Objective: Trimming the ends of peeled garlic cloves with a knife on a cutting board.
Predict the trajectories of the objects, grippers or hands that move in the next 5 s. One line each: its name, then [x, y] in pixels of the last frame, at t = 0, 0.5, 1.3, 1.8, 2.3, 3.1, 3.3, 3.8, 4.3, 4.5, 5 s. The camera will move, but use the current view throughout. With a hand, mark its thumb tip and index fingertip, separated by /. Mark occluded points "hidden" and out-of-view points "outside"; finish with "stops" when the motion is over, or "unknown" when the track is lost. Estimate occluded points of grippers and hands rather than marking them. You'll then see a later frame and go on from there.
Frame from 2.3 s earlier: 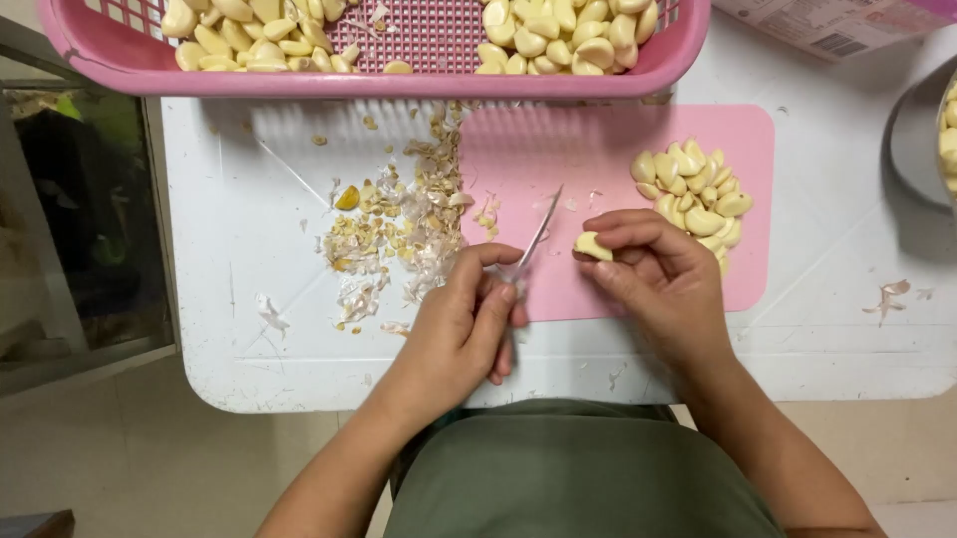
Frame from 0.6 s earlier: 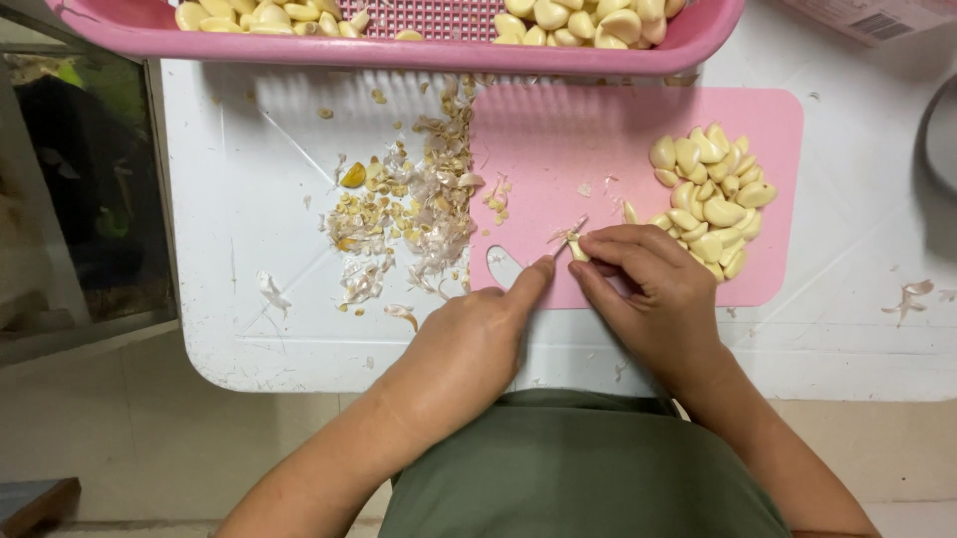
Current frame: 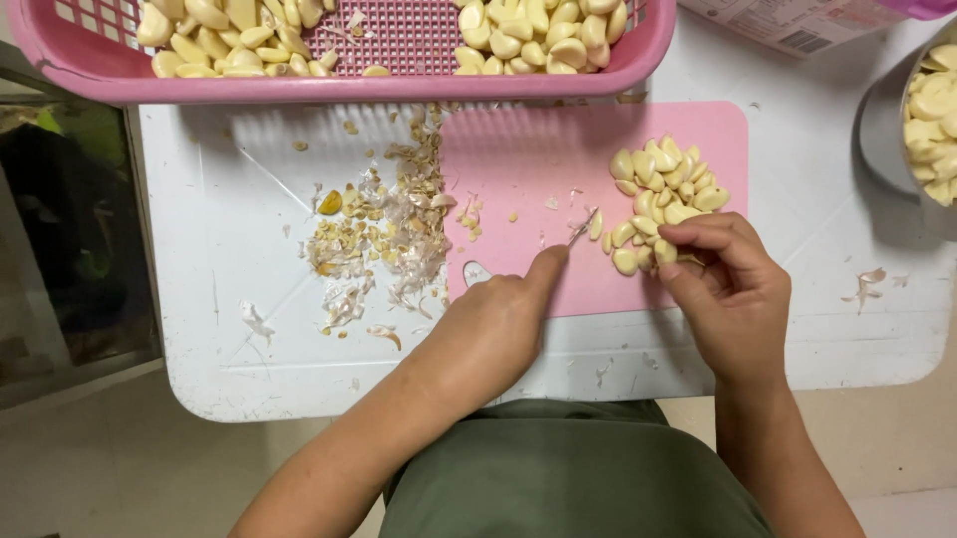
green-handled paring knife: [565, 250] [571, 250] [580, 251] [476, 240] [463, 249] [481, 264] [511, 263] [496, 236] [487, 279] [483, 281] [494, 290]
peeled garlic clove: [665, 251] [610, 241] [625, 202] [514, 33] outside hidden hidden hidden hidden hidden hidden
plump peeled garlic clove: hidden hidden hidden hidden hidden hidden [639, 158] [610, 206] [521, 302] [516, 301] [537, 253]
left hand: [518, 314]/[558, 260] [525, 316]/[562, 259] [534, 310]/[570, 261] [444, 314]/[477, 246] [446, 305]/[462, 250] [467, 319]/[480, 263] [488, 330]/[512, 264] [472, 307]/[492, 235] [475, 321]/[486, 276] [472, 323]/[483, 278] [478, 334]/[496, 291]
right hand: [665, 263]/[666, 236] [619, 226]/[605, 221] [631, 196]/[608, 184] outside outside outside/[622, 28] [641, 149]/[656, 140] [605, 226]/[610, 202] [535, 295]/[531, 263] [515, 311]/[510, 293] [539, 259]/[542, 251]

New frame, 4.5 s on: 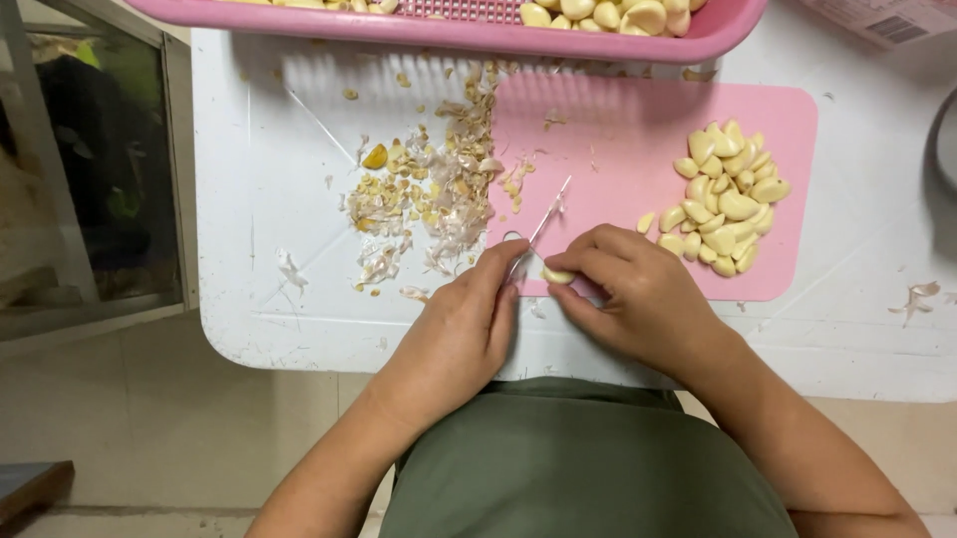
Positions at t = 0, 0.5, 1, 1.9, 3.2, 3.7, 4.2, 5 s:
green-handled paring knife: [528, 250] [537, 260] [542, 262] [516, 244] [576, 259] [581, 254] [575, 261] [555, 241]
plump peeled garlic clove: [558, 273] [584, 226] [587, 226] [612, 223] [589, 225] [598, 220] [597, 226] [597, 232]
left hand: [513, 290]/[527, 247] [516, 303]/[538, 262] [517, 304]/[542, 262] [496, 277]/[518, 244] [549, 298]/[569, 238] [546, 293]/[577, 239] [550, 289]/[573, 228] [540, 273]/[567, 217]
right hand: [555, 284]/[552, 265] [584, 233]/[589, 225] [586, 234]/[590, 224] [610, 239]/[616, 195] [606, 242]/[588, 203] [597, 243]/[604, 215] [598, 241]/[601, 209] [603, 247]/[609, 214]

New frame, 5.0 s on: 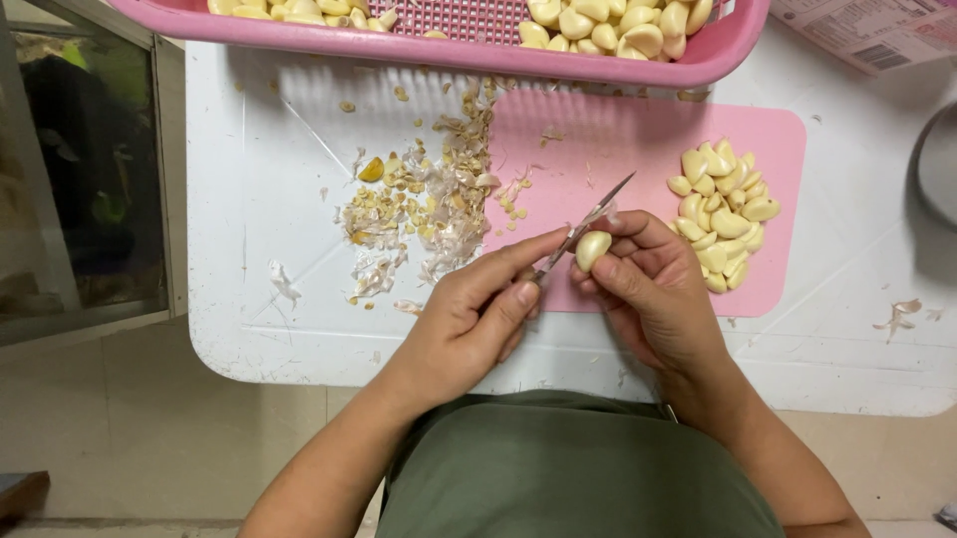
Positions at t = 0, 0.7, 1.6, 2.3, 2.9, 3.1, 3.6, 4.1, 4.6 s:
green-handled paring knife: [552, 260] [585, 273] [552, 253] [586, 277] [549, 245] [576, 268] [587, 265] [557, 245] [589, 265]
left hand: [537, 292]/[564, 237] [553, 308]/[577, 244] [535, 281]/[562, 224] [556, 312]/[582, 247] [530, 281]/[561, 225] [551, 302]/[574, 234] [553, 305]/[581, 242] [538, 281]/[569, 223] [559, 300]/[587, 238]

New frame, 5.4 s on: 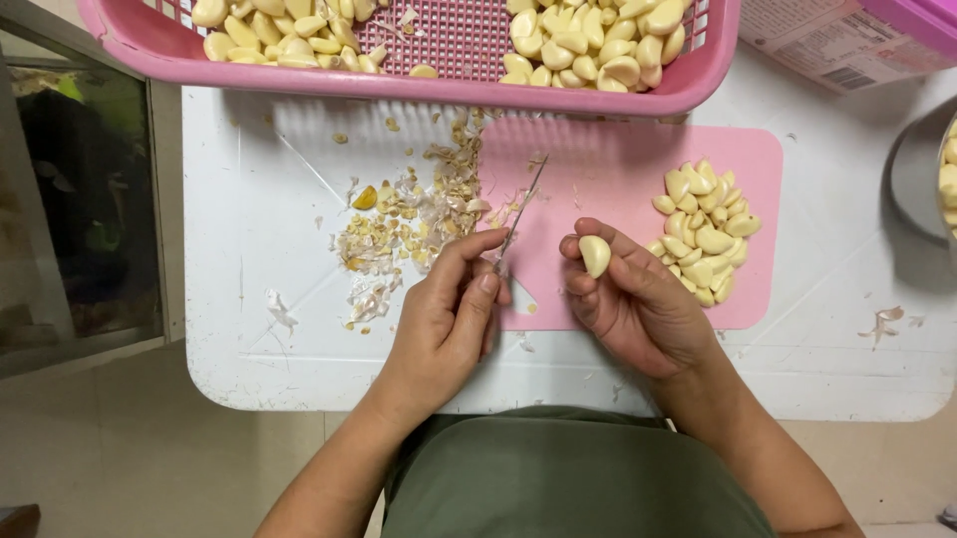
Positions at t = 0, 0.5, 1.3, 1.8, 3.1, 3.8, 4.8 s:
green-handled paring knife: [501, 257] [527, 286] [578, 285] [548, 294] [496, 255] [487, 287] [508, 307]
plump peeled garlic clove: [594, 256] [575, 248] [574, 258] [571, 258] [637, 149] hidden hidden
left hand: [485, 277]/[507, 235] [514, 312]/[525, 240] [523, 325]/[568, 275] [528, 322]/[550, 259] [482, 285]/[498, 237] [479, 278]/[504, 265] [529, 317]/[555, 297]
right hand: [613, 264]/[581, 227] [594, 260]/[566, 222] [579, 269]/[564, 238] [589, 277]/[559, 236] [637, 156]/[638, 110] [633, 11]/[676, 40] [556, 276]/[544, 275]

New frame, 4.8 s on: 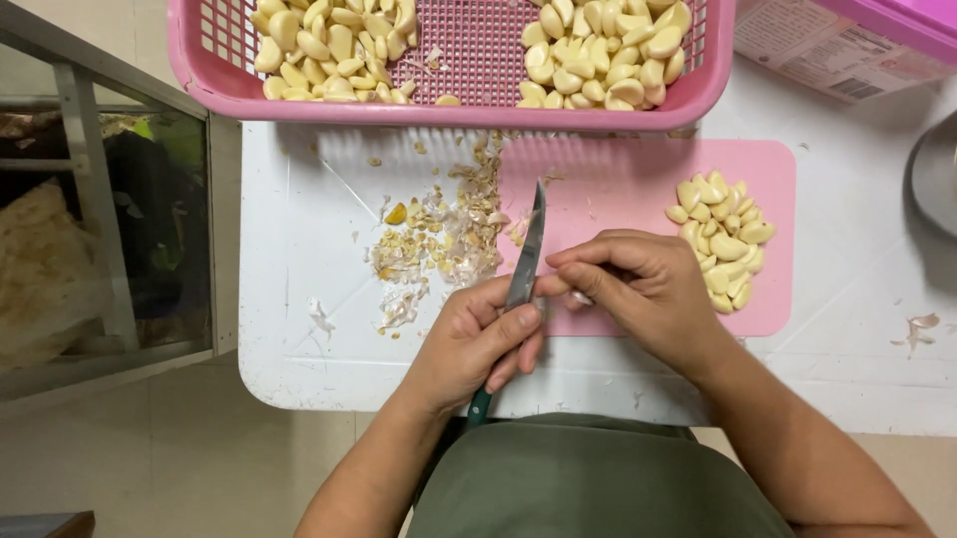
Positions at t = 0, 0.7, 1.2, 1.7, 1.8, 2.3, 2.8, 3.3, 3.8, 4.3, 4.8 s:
green-handled paring knife: [516, 299] [424, 277] [444, 301] [521, 300] [527, 299] [549, 293] [560, 332] [540, 301] [552, 311] [560, 307] [511, 321]
slim peeled garlic clove: hidden hidden hidden hidden hidden hidden [757, 205] [602, 284] [593, 281] [598, 283] hidden
left hand: [535, 307]/[560, 290] [455, 273]/[470, 258] [499, 306]/[502, 266] [542, 326]/[549, 272] [544, 325]/[555, 271] [560, 330]/[567, 263] [519, 365]/[555, 328] [509, 361]/[540, 303] [528, 362]/[552, 309] [521, 365]/[559, 303] [491, 348]/[517, 307]

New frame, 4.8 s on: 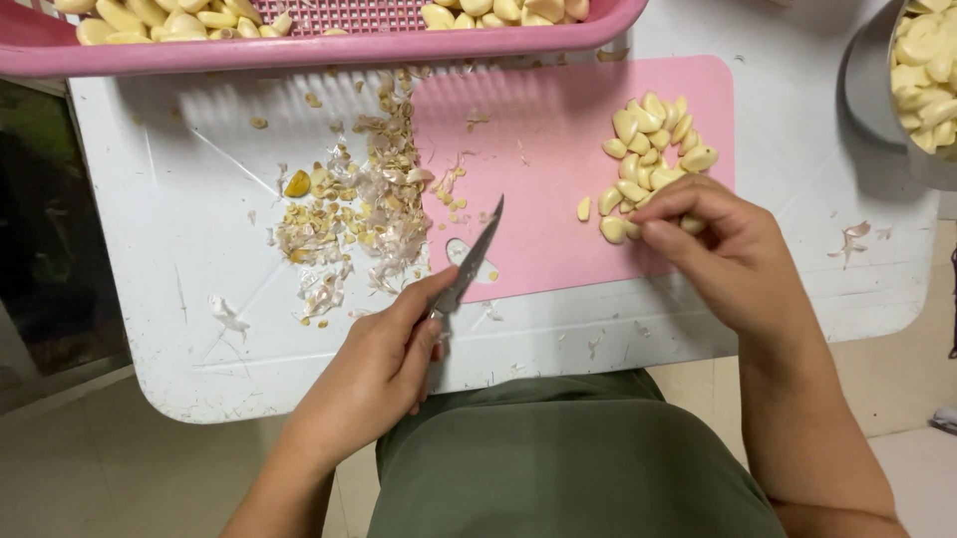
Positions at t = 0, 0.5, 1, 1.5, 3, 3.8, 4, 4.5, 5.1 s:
green-handled paring knife: [452, 293] [460, 300] [477, 288] [478, 287] [487, 297] [466, 257] [463, 288] [495, 281] [497, 287]
tiny peeled garlic clove: [583, 209] [552, 218] [546, 227] [540, 240] [541, 236] hidden hidden hidden hidden
round peeled garlic clove: [613, 229] [613, 229] [613, 229] [613, 229] [613, 229] [613, 229] [613, 229] [572, 235] [568, 228]
left hand: [432, 326]/[457, 276] [445, 328]/[470, 279] [462, 328]/[482, 273] [463, 330]/[485, 273] [470, 332]/[493, 276] [439, 329]/[462, 263] [435, 345]/[474, 290] [470, 339]/[496, 285] [478, 339]/[499, 284]
right hand: [645, 230]/[637, 221] [553, 217]/[559, 218] [548, 232]/[544, 220] [539, 245]/[544, 240] [541, 244]/[545, 240] [714, 189]/[690, 193] [635, 232]/[634, 218] [565, 241]/[582, 227] [563, 248]/[578, 224]

